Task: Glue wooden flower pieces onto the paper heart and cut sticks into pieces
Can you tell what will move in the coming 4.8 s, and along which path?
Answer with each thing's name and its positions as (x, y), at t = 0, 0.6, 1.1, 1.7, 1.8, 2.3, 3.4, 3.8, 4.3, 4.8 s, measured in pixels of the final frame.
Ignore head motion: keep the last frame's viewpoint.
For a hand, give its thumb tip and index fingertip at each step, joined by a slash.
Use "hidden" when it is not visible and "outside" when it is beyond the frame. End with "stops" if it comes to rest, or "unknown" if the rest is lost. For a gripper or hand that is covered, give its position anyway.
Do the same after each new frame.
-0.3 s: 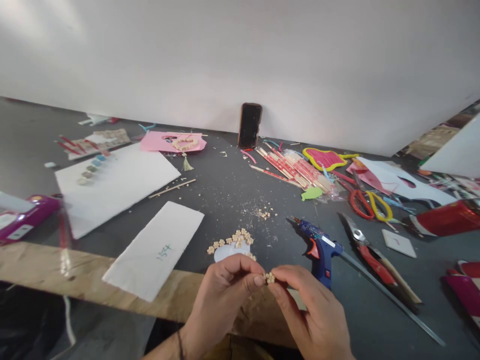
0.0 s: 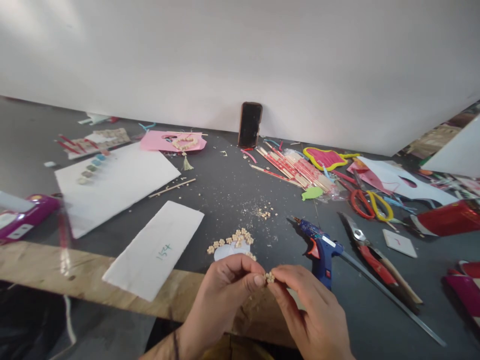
small wooden flower piece: (270, 278) (275, 277) (274, 279) (276, 284) (275, 286) (275, 289) (275, 291) (275, 293) stops
left hand: (267, 275)/(263, 281) (269, 279)/(265, 281) (269, 274)/(268, 285) (274, 278)/(271, 287) (273, 278)/(271, 289) (274, 286)/(270, 297) (278, 293)/(271, 300) (274, 281)/(271, 297) (276, 296)/(272, 302) (280, 297)/(273, 299)
right hand: (276, 285)/(272, 277) (279, 284)/(275, 276) (279, 287)/(274, 277) (283, 288)/(276, 283) (282, 289)/(274, 284) (281, 297)/(271, 283) (280, 297)/(270, 282) (280, 299)/(269, 281) (282, 305)/(269, 289) (281, 303)/(269, 286)

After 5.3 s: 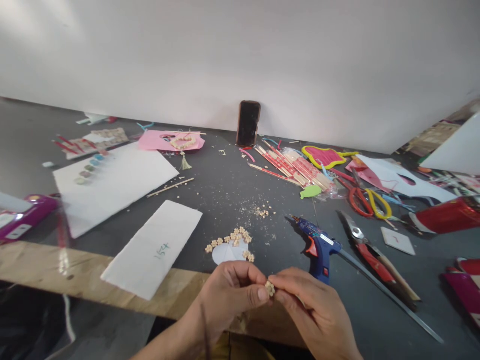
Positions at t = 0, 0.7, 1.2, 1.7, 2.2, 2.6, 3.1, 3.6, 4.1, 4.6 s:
small wooden flower piece: (270, 289) (273, 296) (269, 317) outside outside outside outside outside outside outside
left hand: (274, 290)/(267, 292) (273, 290)/(267, 300) (268, 312)/(267, 319) outside outside outside outside unknown
right hand: (278, 291)/(268, 284) (277, 302)/(267, 290) (274, 319)/(259, 305) outside outside outside outside outside outside outside

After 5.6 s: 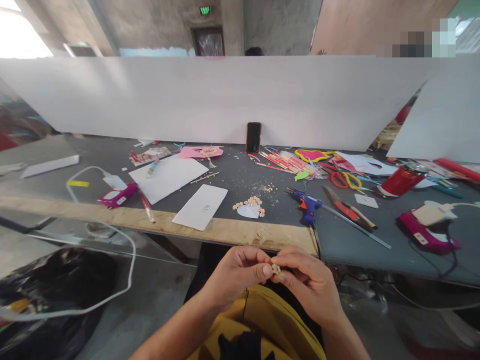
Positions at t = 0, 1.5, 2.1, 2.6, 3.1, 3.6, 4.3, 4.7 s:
left hand: (275, 268)/(273, 272) (274, 261)/(270, 271) (275, 263)/(275, 266) (275, 265)/(272, 263) (273, 262)/(274, 265) (270, 260)/(276, 267) (271, 264)/(272, 264) (270, 266)/(268, 265)
right hand: (276, 272)/(270, 265) (274, 272)/(267, 261) (275, 269)/(276, 263) (274, 268)/(268, 259) (276, 268)/(267, 255) (277, 268)/(269, 257) (275, 270)/(269, 258) (276, 269)/(270, 263)

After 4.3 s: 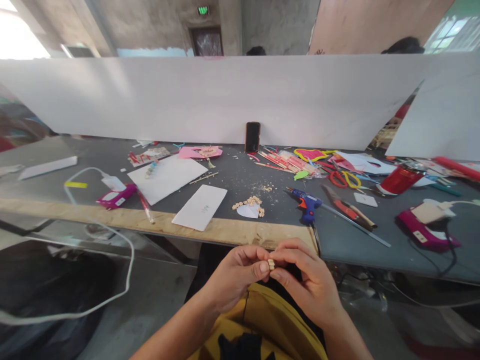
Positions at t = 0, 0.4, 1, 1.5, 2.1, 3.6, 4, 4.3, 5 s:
small wooden flower piece: (271, 264) (271, 266) (273, 267) (295, 252) (285, 253) (284, 252) (283, 252) (284, 252) (274, 253)
left hand: (271, 264)/(272, 264) (270, 266)/(268, 265) (270, 260)/(272, 269) (269, 256)/(273, 257) (262, 241)/(260, 268) (269, 257)/(260, 237) (269, 260)/(260, 234) (269, 257)/(265, 237) (267, 254)/(259, 225)
right hand: (275, 270)/(269, 257) (276, 269)/(270, 263) (276, 271)/(267, 261) (296, 255)/(288, 249) (287, 257)/(280, 249) (285, 257)/(282, 248) (284, 256)/(280, 247) (284, 256)/(280, 247) (276, 259)/(271, 252)

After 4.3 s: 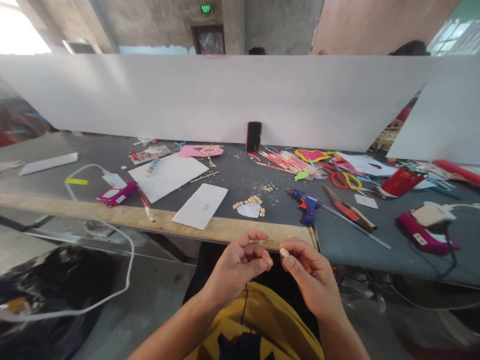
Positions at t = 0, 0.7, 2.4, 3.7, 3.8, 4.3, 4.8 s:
small wooden flower piece: (284, 252) (274, 254) (256, 171) (268, 183) stops
left hand: (270, 257)/(265, 237) (268, 254)/(260, 225) (255, 169)/(252, 162) (268, 180)/(266, 174) stops
right hand: (285, 256)/(281, 247) (276, 259)/(272, 252) (325, 203)/(327, 182) (270, 184)/(266, 180) stops

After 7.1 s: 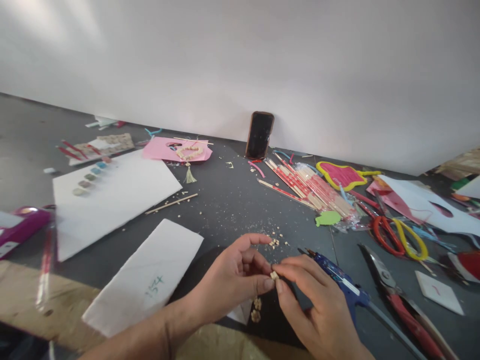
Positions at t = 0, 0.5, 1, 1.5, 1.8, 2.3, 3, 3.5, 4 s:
small wooden flower piece: (275, 275) (274, 274) (282, 270) (276, 300) (256, 333) (225, 321) (235, 323) stops
left hand: (277, 285)/(270, 244) (274, 279)/(269, 240) (243, 238)/(242, 217) (198, 294)/(206, 286) (203, 288)/(206, 288) (205, 291)/(209, 292) (205, 289)/(212, 288) stops
right hand: (282, 283)/(273, 271) (282, 285)/(274, 265) (288, 277)/(282, 267) (284, 313)/(277, 297) (265, 350)/(258, 331) (236, 328)/(228, 319) (242, 333)/(236, 318) stops

